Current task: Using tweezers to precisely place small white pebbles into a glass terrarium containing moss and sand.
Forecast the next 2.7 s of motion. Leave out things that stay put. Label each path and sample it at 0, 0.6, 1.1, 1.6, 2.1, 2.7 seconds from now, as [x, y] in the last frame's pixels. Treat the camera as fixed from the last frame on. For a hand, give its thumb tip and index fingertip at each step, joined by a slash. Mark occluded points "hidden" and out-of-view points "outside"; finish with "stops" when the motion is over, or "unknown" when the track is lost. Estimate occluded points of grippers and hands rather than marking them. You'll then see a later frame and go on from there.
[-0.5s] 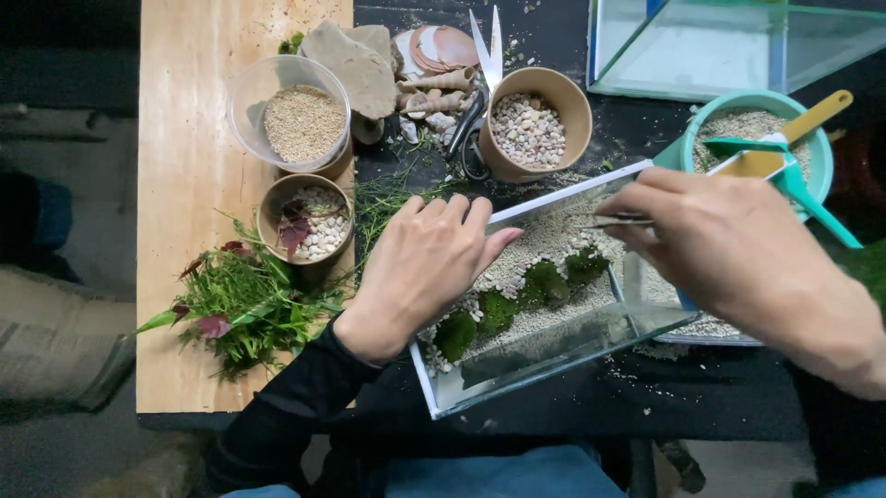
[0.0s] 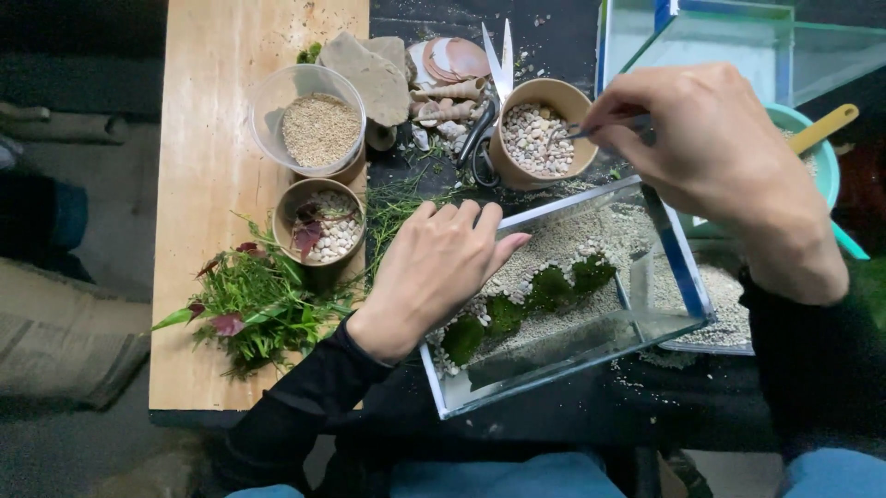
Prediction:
metal tweezers: [592, 130] [546, 116] [546, 114] [627, 180] [606, 124] [577, 122]
right hand: [593, 133]/[589, 126] [532, 126]/[532, 112] [534, 124]/[536, 109] [632, 195]/[627, 173] [595, 132]/[596, 112] [566, 132]/[568, 116]

